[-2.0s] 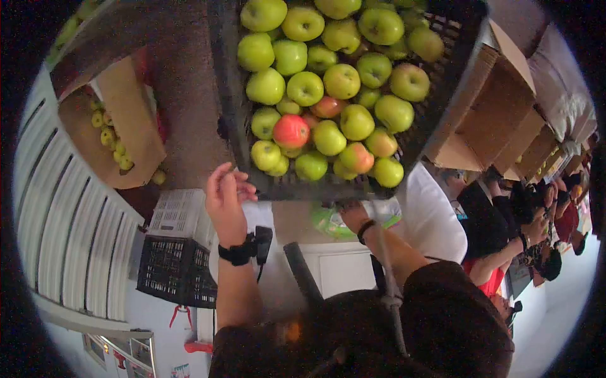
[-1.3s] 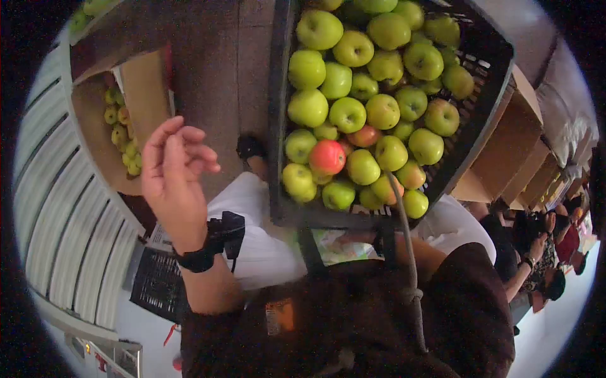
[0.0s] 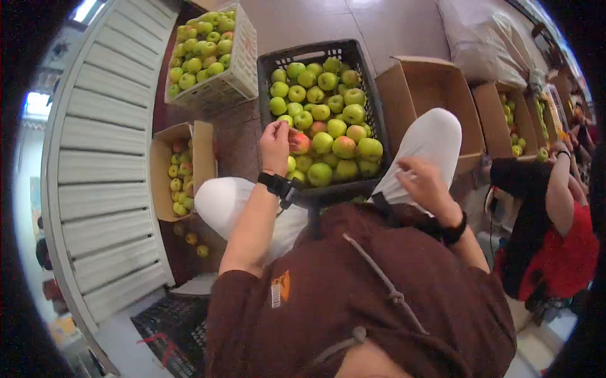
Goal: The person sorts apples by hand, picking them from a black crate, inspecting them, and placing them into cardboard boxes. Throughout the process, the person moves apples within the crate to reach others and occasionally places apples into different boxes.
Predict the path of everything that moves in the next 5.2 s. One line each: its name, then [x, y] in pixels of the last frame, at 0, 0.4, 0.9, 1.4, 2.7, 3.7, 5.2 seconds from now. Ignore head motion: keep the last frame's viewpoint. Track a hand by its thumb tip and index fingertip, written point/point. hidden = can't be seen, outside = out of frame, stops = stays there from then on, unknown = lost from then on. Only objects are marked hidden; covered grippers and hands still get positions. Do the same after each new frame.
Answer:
yellow-green apple with orange blush: [370, 149] [370, 149] [366, 144] [339, 149] [451, 103] hidden hidden
left hand: [285, 125]/[287, 124] [295, 141]/[301, 142] [330, 143]/[334, 145] [325, 133]/[344, 135] [333, 134]/[335, 138] [354, 157]/[343, 134] [323, 133]/[333, 133]
right hand: [403, 175]/[403, 161] [355, 170]/[354, 155] [365, 153]/[365, 138] [347, 138]/[341, 144] [449, 106]/[454, 102] [426, 151]/[426, 152] [346, 127]/[333, 138]

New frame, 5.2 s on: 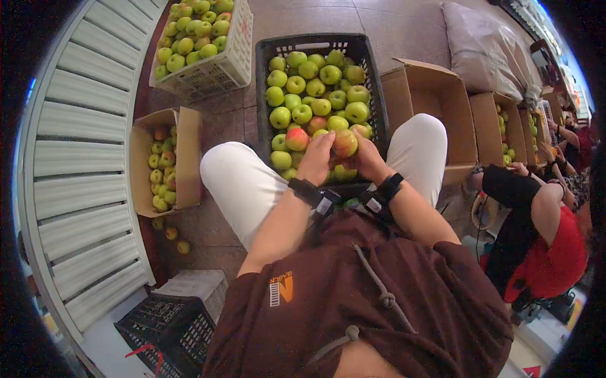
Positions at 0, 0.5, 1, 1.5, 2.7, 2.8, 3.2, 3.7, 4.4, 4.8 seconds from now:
green apple with pink blush: [345, 144] [337, 136] [458, 109] hidden hidden hidden hidden hidden hidden hidden
green apple with faint blush: [359, 131] [359, 131] [359, 131] [359, 131] [359, 131] [358, 132] [355, 135] [324, 149] [361, 122] [475, 117]
left hand: [330, 133]/[339, 133] [319, 127]/[327, 129] [322, 125]/[330, 131] [319, 125]/[326, 130] [317, 134]/[320, 137] [320, 137]/[322, 139] [323, 137]/[326, 139] [313, 133]/[322, 134] [314, 135]/[315, 134] [331, 143]/[317, 133]
right hand: [355, 128]/[339, 138] [337, 143]/[337, 132] [466, 110]/[458, 111] [434, 150]/[437, 151] [405, 102]/[402, 94] [361, 120]/[363, 106] [355, 136]/[357, 125] [346, 137]/[348, 138] [369, 112]/[357, 114] [483, 114]/[472, 113]

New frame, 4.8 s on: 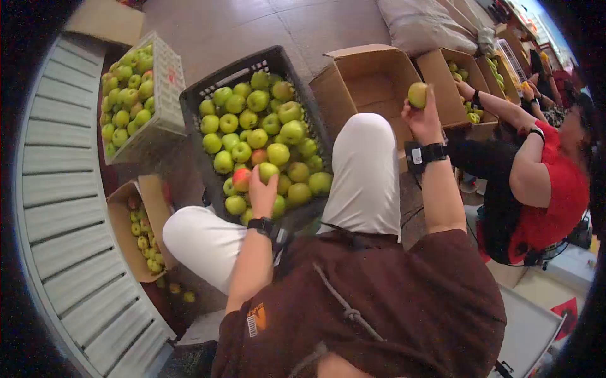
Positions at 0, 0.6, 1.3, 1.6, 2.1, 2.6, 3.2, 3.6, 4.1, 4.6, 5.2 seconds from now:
green apple with faint blush: [419, 94] [399, 133] hidden hidden hidden hidden [399, 130] stops
light green apple: [268, 173] [268, 172] [269, 170] [261, 172] [255, 199] [365, 74] [408, 122] [401, 134] [411, 128] stops
left hand: [274, 175]/[260, 168] [279, 175]/[258, 161] [281, 173]/[259, 160] [267, 172]/[251, 165] [239, 189]/[260, 181] [237, 189]/[244, 187] [222, 209]/[229, 221] [226, 210]/[232, 225] [225, 209]/[231, 227] [228, 207]/[233, 231] [232, 206]/[228, 217]
right hand: [428, 88]/[414, 90] [393, 132]/[399, 135] [392, 131]/[394, 130] [429, 95]/[426, 90] [269, 212]/[255, 187] [371, 71]/[363, 71] [406, 123]/[414, 118] [403, 134]/[403, 127] [378, 142]/[375, 137] [427, 116]/[424, 111] [328, 165]/[337, 165]

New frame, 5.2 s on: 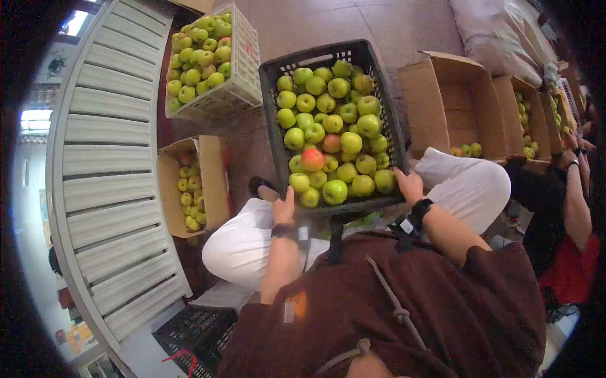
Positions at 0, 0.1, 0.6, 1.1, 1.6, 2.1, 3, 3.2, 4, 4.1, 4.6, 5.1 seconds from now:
black plastic crate: [331, 130] [333, 128] [330, 124] [335, 115] [340, 122] stops
bright green apple: [334, 192] [334, 192] [334, 192] [334, 192] [334, 192] [382, 170] [317, 150] [311, 147] [349, 119] [381, 97] [474, 130] [453, 140]
red apple: [312, 159] [312, 159] [312, 159] [312, 159] [312, 159] [312, 159] [312, 159] [312, 159] [312, 159] [312, 159] [345, 160] [344, 163]
left hand: [292, 186]/[284, 195] [290, 185]/[287, 195] [311, 189]/[312, 190] [315, 172]/[305, 175] [334, 187]/[327, 191] [319, 150]/[326, 152] [294, 141]/[307, 140] [292, 138]/[303, 137] [316, 128]/[329, 120] [326, 131]/[334, 127] [357, 164]/[345, 148] [359, 163]/[348, 147]
right hand: [394, 170]/[402, 171] [395, 170]/[402, 173] [416, 133]/[414, 142] [360, 192]/[360, 181] [376, 215]/[378, 214] [382, 174]/[380, 162] [347, 143]/[351, 138] [340, 165]/[342, 151] [354, 124]/[369, 102] [402, 103]/[404, 87] [473, 123]/[475, 127] [450, 138]/[459, 137]

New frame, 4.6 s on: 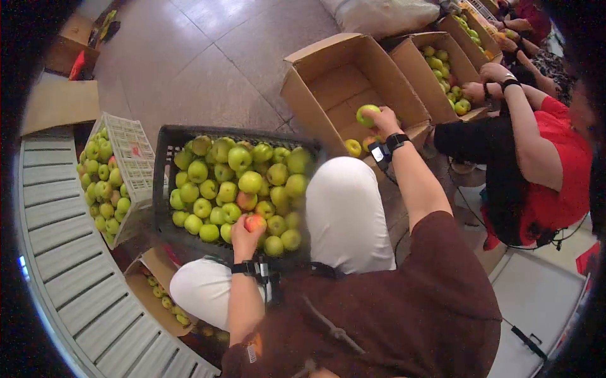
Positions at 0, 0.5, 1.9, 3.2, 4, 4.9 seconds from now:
bright green apple: [368, 115] [354, 126] hidden [344, 120] stops
red apple: [255, 224] [254, 222] [234, 243] [383, 123] [354, 132] [356, 133]
yellow-green apple: [274, 246] [274, 246] [274, 246] [274, 244] [252, 216] [244, 221]
left hand: [262, 227]/[246, 216] [263, 226]/[248, 214] [224, 238]/[238, 226] [280, 249]/[269, 231] [233, 206]/[248, 202] [224, 219]/[234, 211]
right hand: [362, 111]/[368, 112] [353, 130]/[362, 123] [248, 253]/[238, 226] [378, 121]/[383, 117] [351, 132]/[355, 123] [260, 239]/[257, 218]

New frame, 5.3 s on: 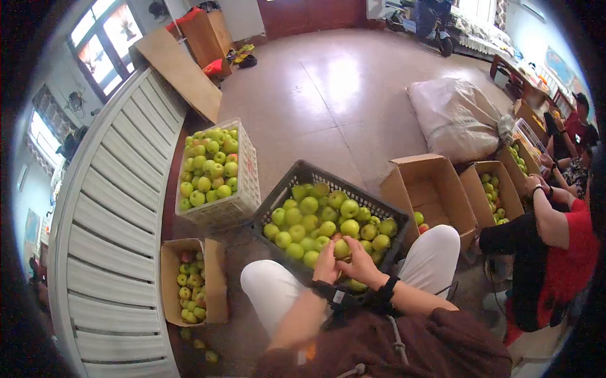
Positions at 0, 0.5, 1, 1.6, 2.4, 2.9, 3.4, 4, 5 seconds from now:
yellow-green apple: [342, 249] [354, 247] [458, 195] [449, 218] [432, 228] [414, 207] stops
green apple with dark spot: [381, 243] [381, 243] [381, 243] [381, 243] [381, 243] [381, 243] [378, 242] [347, 256] [369, 233]
left hand: [330, 241]/[340, 239] [336, 242]/[344, 249] [348, 239]/[350, 247] [351, 235]/[356, 244] [353, 232]/[358, 239] [343, 234]/[348, 240] [330, 237]/[335, 243] [334, 239]/[344, 243] [331, 238]/[338, 243]
right hand: [339, 263]/[345, 238] [350, 245]/[352, 243] [472, 187]/[454, 191] [447, 212]/[451, 214] [433, 224]/[437, 220] [465, 184]/[460, 181] [377, 243]/[375, 236] [371, 227]/[375, 220] [375, 211]/[362, 222]

